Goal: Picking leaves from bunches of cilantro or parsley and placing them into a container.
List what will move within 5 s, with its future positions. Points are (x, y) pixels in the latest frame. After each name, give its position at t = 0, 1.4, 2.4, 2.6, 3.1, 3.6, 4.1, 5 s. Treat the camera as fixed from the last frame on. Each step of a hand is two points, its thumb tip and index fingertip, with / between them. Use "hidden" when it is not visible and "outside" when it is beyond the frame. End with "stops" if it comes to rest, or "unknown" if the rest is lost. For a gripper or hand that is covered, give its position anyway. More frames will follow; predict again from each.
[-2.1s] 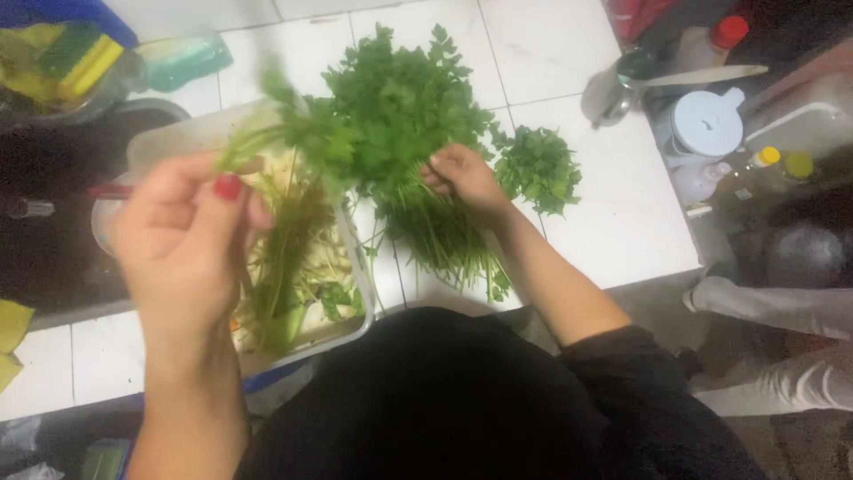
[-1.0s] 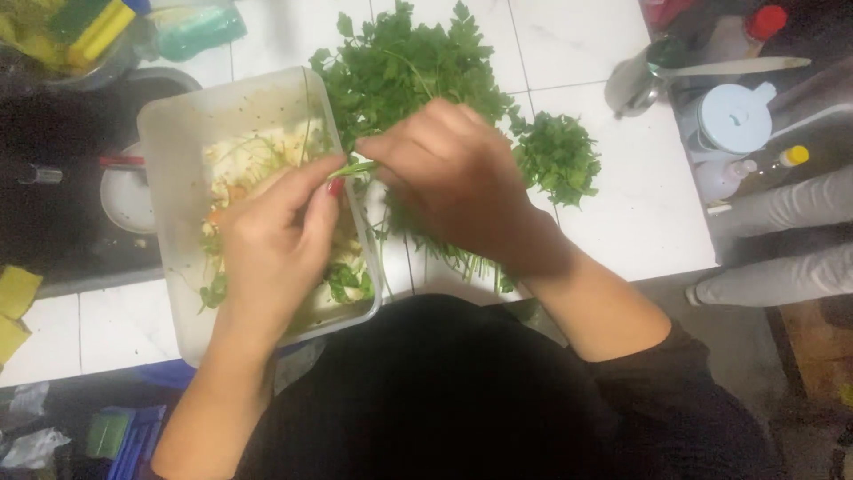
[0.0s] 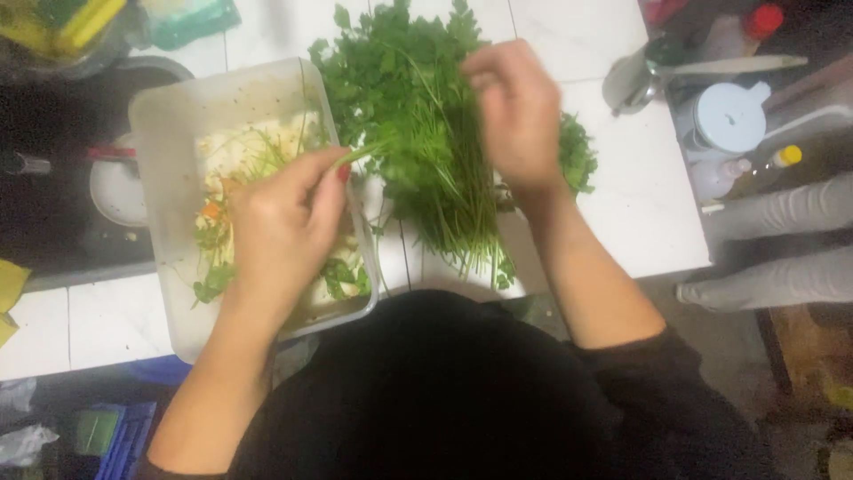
long-stemmed parsley sprigs: (371, 149) (367, 135) (351, 162) (318, 188) (161, 209) (159, 212) (221, 227) (215, 209)
left hand: (339, 169)/(343, 152) (343, 169)/(345, 172) (305, 173)/(307, 173) (274, 214)/(274, 210) (85, 267)/(87, 266) (104, 262)/(109, 260) (147, 261)/(148, 257) (180, 235)/(179, 230)
right hand: (502, 90)/(470, 71) (396, 197)/(387, 156) (457, 155)/(458, 157) (421, 137)/(420, 148) (329, 178)/(319, 173) (203, 206)/(210, 179) (317, 164)/(329, 191) (305, 127)/(312, 149)

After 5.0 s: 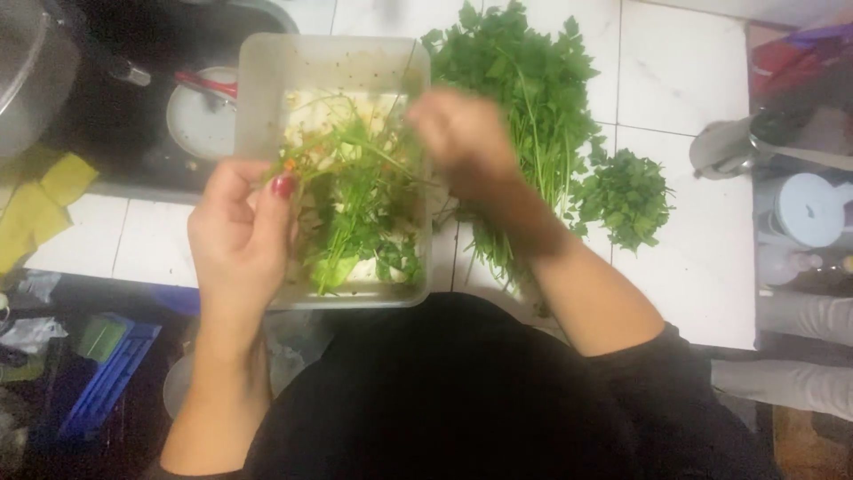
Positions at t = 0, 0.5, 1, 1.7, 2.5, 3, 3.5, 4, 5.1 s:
long-stemmed parsley sprigs: (327, 167) (349, 183) (487, 154) (785, 235) stops
leafy parsley sprigs: hidden hidden hidden hidden (582, 144) (559, 133) (553, 156) (437, 142) (464, 137)
left hand: (286, 181)/(284, 176) (301, 190)/(302, 184) (411, 163)/(417, 160) (446, 200)/(461, 182) (578, 194)/(595, 174) (525, 152)/(535, 168) (489, 170)/(490, 161) (425, 150)/(425, 175) (443, 162)/(442, 161)
right hand: (421, 110)/(416, 133) (381, 107)/(377, 115) (423, 238)/(401, 215) (590, 216)/(595, 212) (562, 218)/(579, 213) (705, 200)/(719, 198) (636, 178)/(622, 174) (629, 132)/(596, 133) (554, 99)/(550, 94)

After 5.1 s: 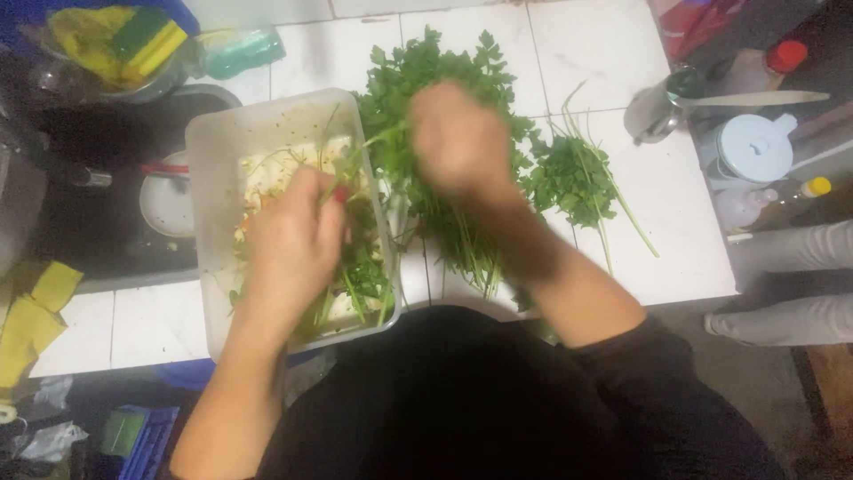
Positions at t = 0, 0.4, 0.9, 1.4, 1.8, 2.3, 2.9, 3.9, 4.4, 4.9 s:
long-stemmed parsley sprigs: (602, 184) (602, 184) (602, 184) (602, 184) (602, 184) (602, 184) (602, 184) (602, 184) (629, 184) (620, 200)
leafy parsley sprigs: (349, 167) (317, 167) (381, 163) (387, 159) (408, 177) (400, 156) (383, 141) (377, 160) (345, 168) (337, 167)
left hand: (335, 194)/(336, 193) (325, 186)/(322, 180) (379, 186)/(388, 204) (387, 205)/(392, 218) (416, 198)/(425, 201) (429, 197)/(431, 188) (404, 175)/(399, 164) (407, 201)/(403, 196) (376, 195)/(383, 192) (365, 187)/(373, 197)
right hand: (419, 113)/(418, 108) (515, 98)/(511, 113) (427, 185)/(411, 177) (455, 119)/(455, 132) (516, 82)/(497, 92) (524, 110)/(505, 118) (476, 165)/(467, 203) (547, 150)/(559, 132) (592, 224)/(625, 192) (606, 228)/(634, 221)

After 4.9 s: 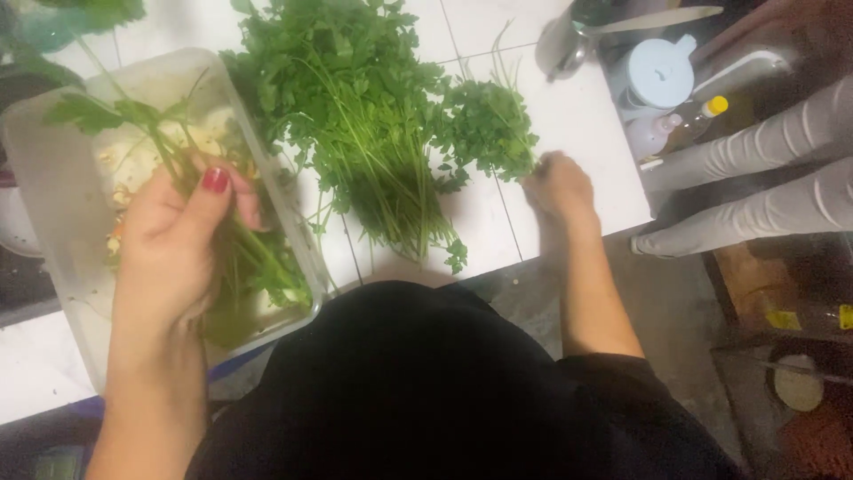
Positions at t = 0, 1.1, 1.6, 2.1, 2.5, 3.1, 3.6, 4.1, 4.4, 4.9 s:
leafy parsley sprigs: (173, 157) (172, 159) (127, 168) (181, 178) (176, 176) (206, 196) (7, 195) outside (158, 245) (158, 245)
left hand: (220, 177)/(236, 187) (199, 196)/(197, 175) (217, 220)/(169, 214) (213, 221)/(191, 240) (177, 226)/(162, 237) (162, 235)/(152, 244) (33, 219)/(62, 238) (39, 198)/outside (158, 221)/(68, 176) (245, 149)/(250, 117)
right hand: (527, 174)/(553, 164) (323, 206)/(311, 193) (175, 174)/(186, 164) (250, 148)/(239, 146) (367, 33)/(346, 21) (319, 130)/(332, 159) (419, 81)/(392, 84) (458, 115)/(469, 91) (345, 172)/(337, 139) (312, 255)/(285, 208)

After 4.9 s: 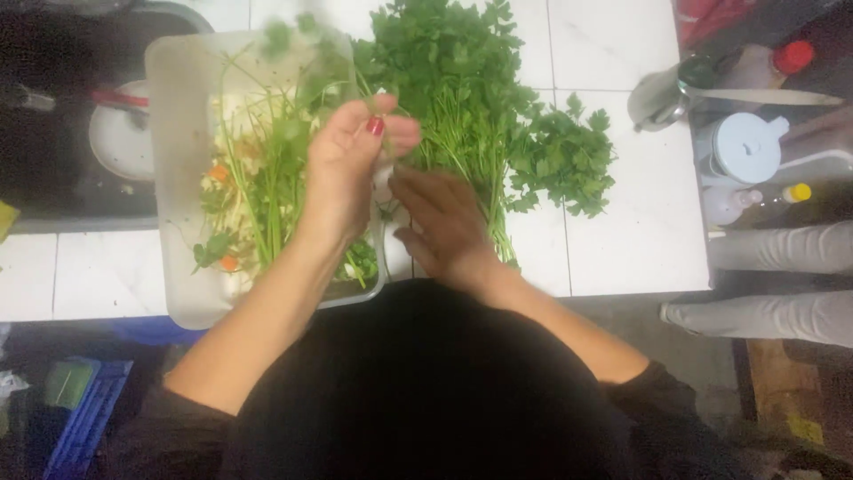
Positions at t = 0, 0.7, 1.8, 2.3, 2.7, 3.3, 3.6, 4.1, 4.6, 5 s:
thin parsley sprig: (357, 91) (402, 123) (389, 143) (371, 190) (188, 121) (163, 145) (126, 128) (86, 99) hidden hidden
thick-stemmed parsley sprig: hidden hidden hidden hidden hidden (477, 159) (472, 153) (509, 126) (504, 132) (515, 142)
left hand: (378, 124)/(389, 97) (374, 152)/(385, 123) (312, 145)/(324, 136) (371, 199)/(385, 186) (189, 125)/(188, 95) (134, 99)/(117, 86) (102, 99)/(120, 69) (135, 112)/(92, 63) (185, 149)/(139, 93) (339, 186)/(343, 171)
right hand: (401, 234)/(395, 185) (490, 118)/(470, 123) (482, 146)/(491, 148) (558, 91)/(546, 99) (558, 129)/(580, 97) (463, 177)/(479, 176) (482, 168)/(486, 178) (512, 151)/(521, 142) (505, 167)/(513, 128) (471, 177)/(478, 134)

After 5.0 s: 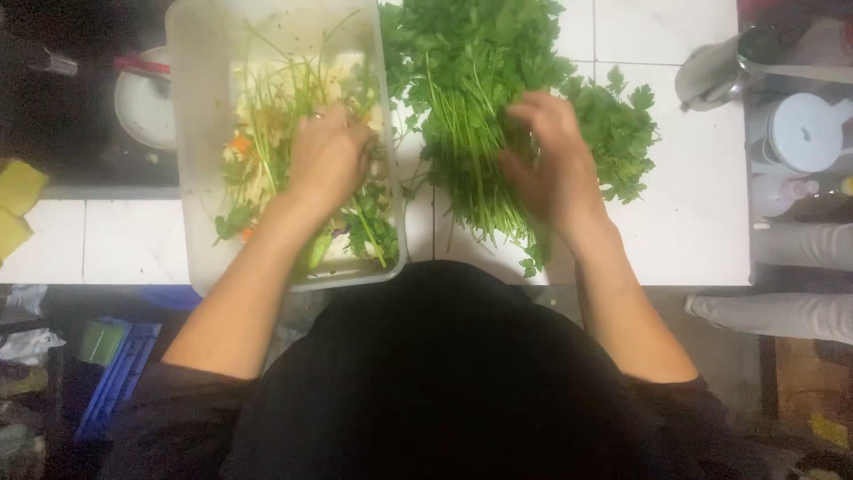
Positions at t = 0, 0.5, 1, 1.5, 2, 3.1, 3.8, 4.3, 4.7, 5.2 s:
small parsley sprig: (344, 123) (353, 154) (360, 150) (390, 147) (394, 154) hidden hidden hidden hidden hidden
small parsley sprig: hidden hidden hidden hidden hidden (369, 203) (378, 188) (369, 189) (218, 189) (435, 184)
left hand: (361, 161)/(365, 145) (374, 142)/(371, 133) (341, 132)/(339, 99) (394, 164)/(397, 154) (389, 156)/(383, 159) (373, 223)/(377, 223) (360, 174)/(362, 172) (365, 198)/(369, 193) (182, 172)/(177, 165) (427, 184)/(432, 156)
right hand: (501, 155)/(512, 108) (445, 140)/(438, 124) (413, 147)/(422, 149) (398, 161)/(394, 98) (395, 167)/(383, 171) (553, 137)/(563, 103) (465, 158)/(455, 140) (357, 169)/(373, 163) (363, 79)/(333, 49) (459, 145)/(440, 162)

